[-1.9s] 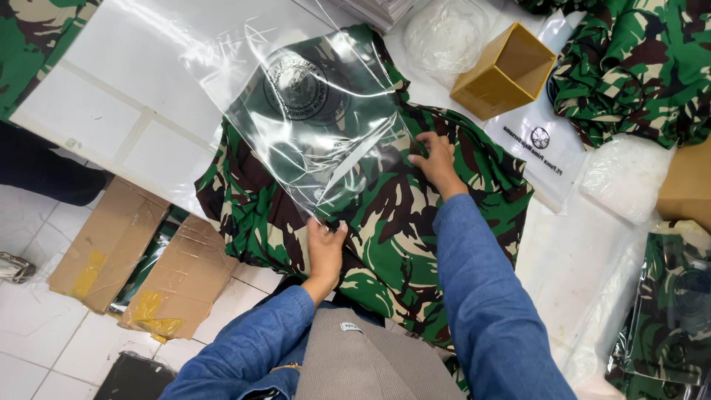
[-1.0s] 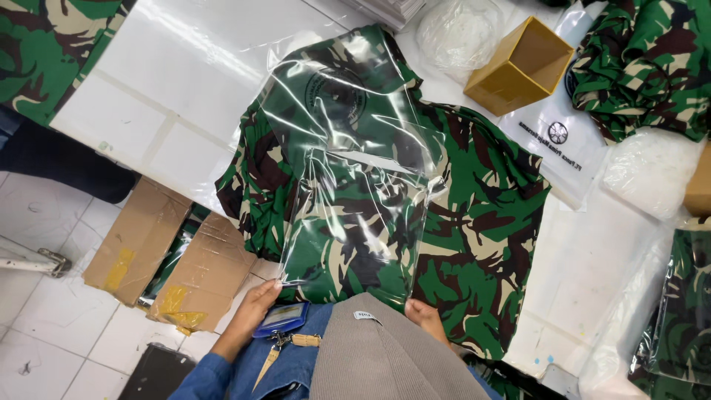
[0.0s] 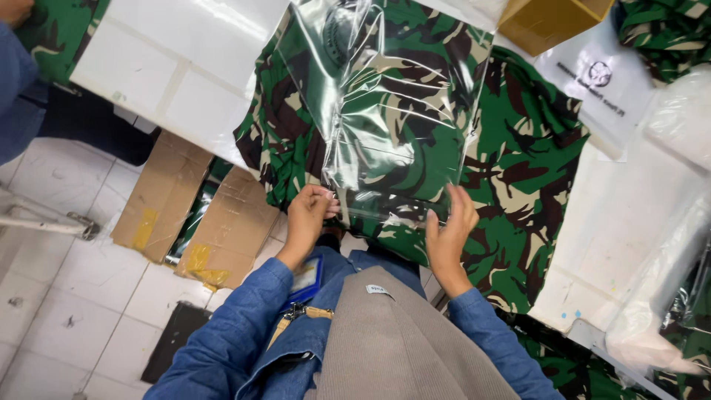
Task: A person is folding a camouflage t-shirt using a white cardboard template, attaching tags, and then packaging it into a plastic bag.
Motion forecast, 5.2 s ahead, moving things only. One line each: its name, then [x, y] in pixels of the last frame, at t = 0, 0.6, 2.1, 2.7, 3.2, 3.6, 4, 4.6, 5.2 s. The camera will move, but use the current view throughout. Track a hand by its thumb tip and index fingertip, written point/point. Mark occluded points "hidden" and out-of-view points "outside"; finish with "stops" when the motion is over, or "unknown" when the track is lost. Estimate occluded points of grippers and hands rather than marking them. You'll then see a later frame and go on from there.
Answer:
clear plastic bag with logo: [402, 122] [398, 148] [400, 145] [403, 153] [412, 153] [419, 136] [425, 123] [491, 122] outside
folded camouflage t-shirt: [402, 122] [408, 138] [408, 138] [408, 138] [408, 138] [408, 138] [408, 138] [474, 121] outside
clear plastic bag with logo: [328, 50] [328, 50] [328, 50] [328, 50] [328, 50] [328, 50] [328, 50] [328, 50] [390, 81]
left hand: [330, 201]/[330, 201] [329, 223]/[319, 221] [339, 228]/[341, 222] [341, 232]/[344, 230] [334, 229]/[336, 208] [349, 205]/[340, 218] [380, 204]/[387, 176] [509, 246]/[516, 198] [423, 176]/[404, 136]
right hand: [431, 219]/[449, 192] [353, 211]/[354, 207] [389, 262]/[392, 262] [339, 239]/[349, 235] [440, 345]/[441, 328] [457, 219]/[455, 222] [373, 226]/[375, 199] [471, 232]/[497, 212] outside/[707, 348]

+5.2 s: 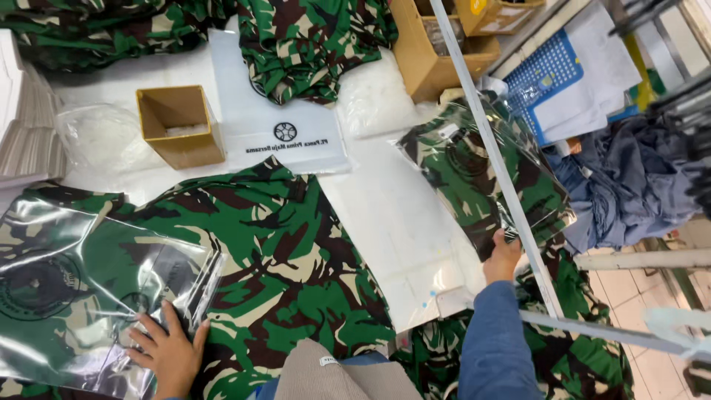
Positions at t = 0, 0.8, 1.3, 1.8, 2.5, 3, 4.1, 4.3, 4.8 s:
clear plastic bag with logo: [489, 172] [468, 163] [468, 163] [419, 197] [484, 168] [495, 146] [481, 144] stops
folded camouflage t-shirt: [489, 172] [468, 163] [468, 163] [419, 197] [484, 168] [495, 146] [481, 144] stops
clear plastic bag with logo: [94, 294] [274, 241] [337, 124] [327, 121] stops
left hand: [208, 325]/[165, 309] [361, 223]/[356, 207] [233, 294]/[204, 275] [198, 341]/[168, 321] [189, 349]/[160, 321] [190, 341]/[158, 321] [112, 340]/[69, 327] [111, 342]/[68, 329] [105, 352]/[64, 337]
right hand: [503, 234]/[518, 244] [336, 199]/[331, 165] [329, 160]/[336, 136] [359, 202]/[367, 166] [464, 218]/[451, 182] [446, 185]/[480, 150] outside outside outside

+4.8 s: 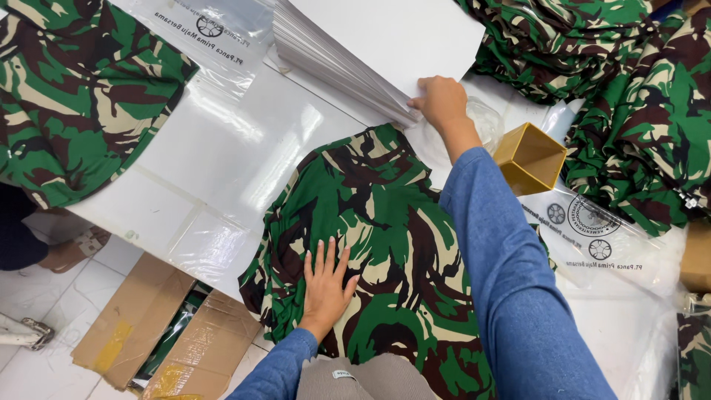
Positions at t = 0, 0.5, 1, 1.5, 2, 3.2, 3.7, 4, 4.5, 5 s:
white cardboard template: [394, 39] [358, 335] [378, 298] [380, 283] [352, 276] [335, 285] [351, 274] [352, 277] [357, 273] [354, 263]
camouflage t-shirt: [389, 267] [389, 267] [389, 267] [404, 288] [400, 282] [399, 298] [418, 293] [401, 293] [397, 286] [413, 288]
left hand: [358, 283]/[349, 252] [357, 323]/[368, 289] [263, 344]/[246, 334] [248, 328]/[260, 332] [256, 340]/[261, 334] [285, 346]/[300, 327] [329, 307]/[327, 292] [336, 302]/[331, 272] [343, 294]/[342, 267] [347, 288]/[345, 258]
right hand: [406, 109]/[427, 106] [393, 334]/[412, 278] [443, 308]/[449, 298] [445, 294]/[453, 285] [419, 289]/[425, 285] [287, 317]/[310, 263] [391, 374]/[395, 343] outside/[493, 389] [556, 366]/[562, 376] [368, 285]/[363, 263]

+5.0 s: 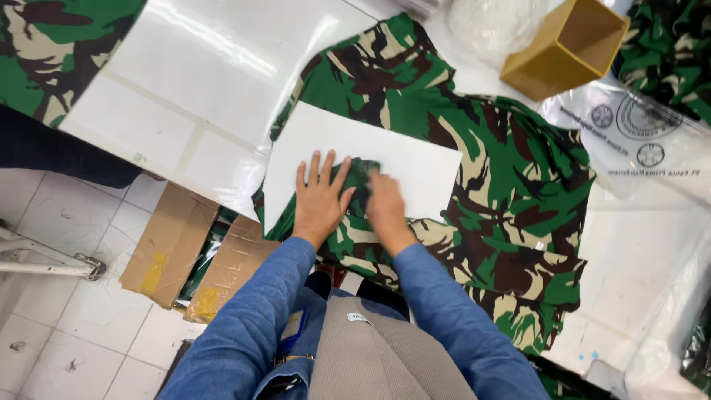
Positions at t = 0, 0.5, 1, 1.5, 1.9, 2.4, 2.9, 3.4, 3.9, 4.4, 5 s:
white cardboard template: [361, 167] [341, 158] [350, 154] [352, 156] [279, 179] [286, 157] stops
camouflage t-shirt: [428, 200] [419, 189] [427, 184] [427, 187] [426, 187] [424, 190] [422, 187] [410, 186] [414, 181] [416, 183] [416, 193]
U-shaped plastic clip: hidden hidden hidden hidden hidden hidden hidden hidden [514, 39] [298, 173] [305, 177]
left hand: [355, 195]/[352, 164] [349, 192]/[339, 147] [348, 192]/[344, 133] [352, 195]/[346, 133] [340, 186]/[338, 137] [314, 191]/[309, 191] [320, 184]/[310, 181] [312, 189]/[306, 185] [309, 187]/[300, 183] [307, 186]/[291, 178] [307, 189]/[290, 176]
right hand: [378, 193]/[371, 169] [394, 53]/[418, 37] [420, 40]/[439, 35] [424, 36]/[433, 26] [385, 243]/[389, 243] [328, 194]/[333, 189] [386, 160]/[380, 156] [544, 44]/[564, 40] [513, 56]/[515, 55] [305, 172]/[308, 169] [314, 173]/[303, 178]

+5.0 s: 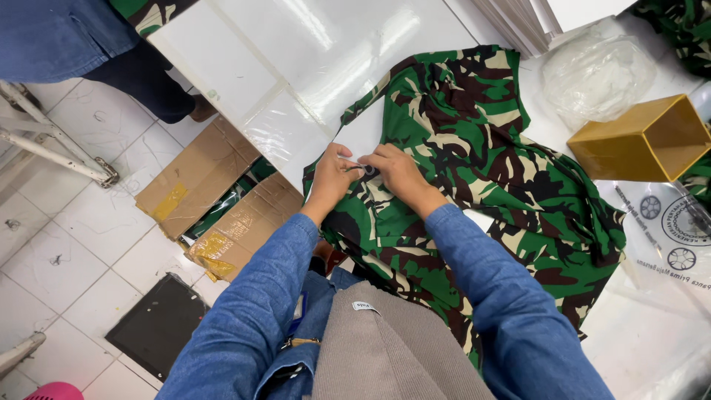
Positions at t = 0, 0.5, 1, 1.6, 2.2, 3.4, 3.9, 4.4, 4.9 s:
white cardboard template: [361, 133] [361, 133] [361, 133] [361, 133] [361, 133] [509, 165] [496, 194] [486, 189] [472, 183]
camouflage t-shirt: [455, 217] [474, 234] [474, 232] [459, 238] [452, 233] [475, 249] [460, 260] [454, 255] [455, 254]
U-shaped plastic clip: [366, 168] [381, 175] [381, 175] [381, 175] [381, 175] hidden hidden hidden hidden
left hand: [361, 179]/[349, 162] [367, 177]/[357, 161] [472, 228]/[492, 206] [462, 261]/[483, 234] [480, 263]/[502, 248] [426, 198]/[431, 184] [460, 194]/[475, 181] [473, 223]/[483, 196] [518, 232]/[524, 210]
right hand: [374, 167]/[363, 169] [422, 180]/[407, 169] [611, 260]/[612, 257] [579, 294]/[598, 291] [591, 309]/[602, 316] [542, 242]/[545, 229] [520, 234]/[531, 234] [520, 218]/[528, 223] [527, 239]/[530, 228]

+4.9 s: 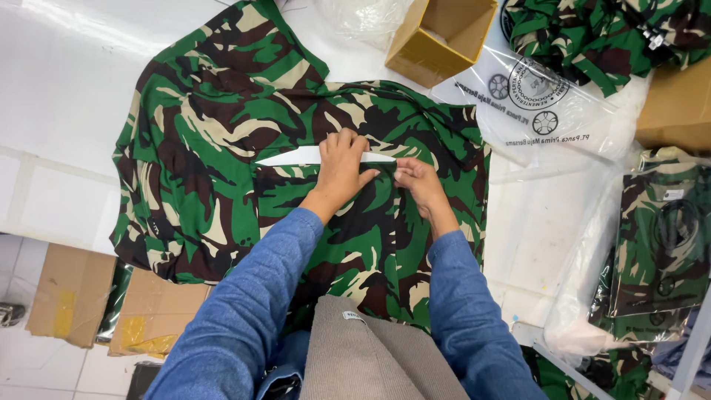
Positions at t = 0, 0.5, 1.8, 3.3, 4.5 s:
white cardboard template: [311, 157] [306, 161] [271, 156] [277, 153] [288, 143]
camouflage t-shirt: [331, 233] [330, 235] [313, 212] [317, 214] [298, 207]
small clear plastic clip: hidden hidden hidden [347, 123] [339, 135]
left hand: [375, 182]/[365, 160] [374, 176]/[371, 160] [352, 146]/[348, 148] [351, 145]/[351, 143] [233, 168]/[228, 180]
right hand: [394, 181]/[393, 168] [387, 174]/[389, 159] [350, 7]/[348, 6] [351, 124]/[355, 121] outside/[360, 1]

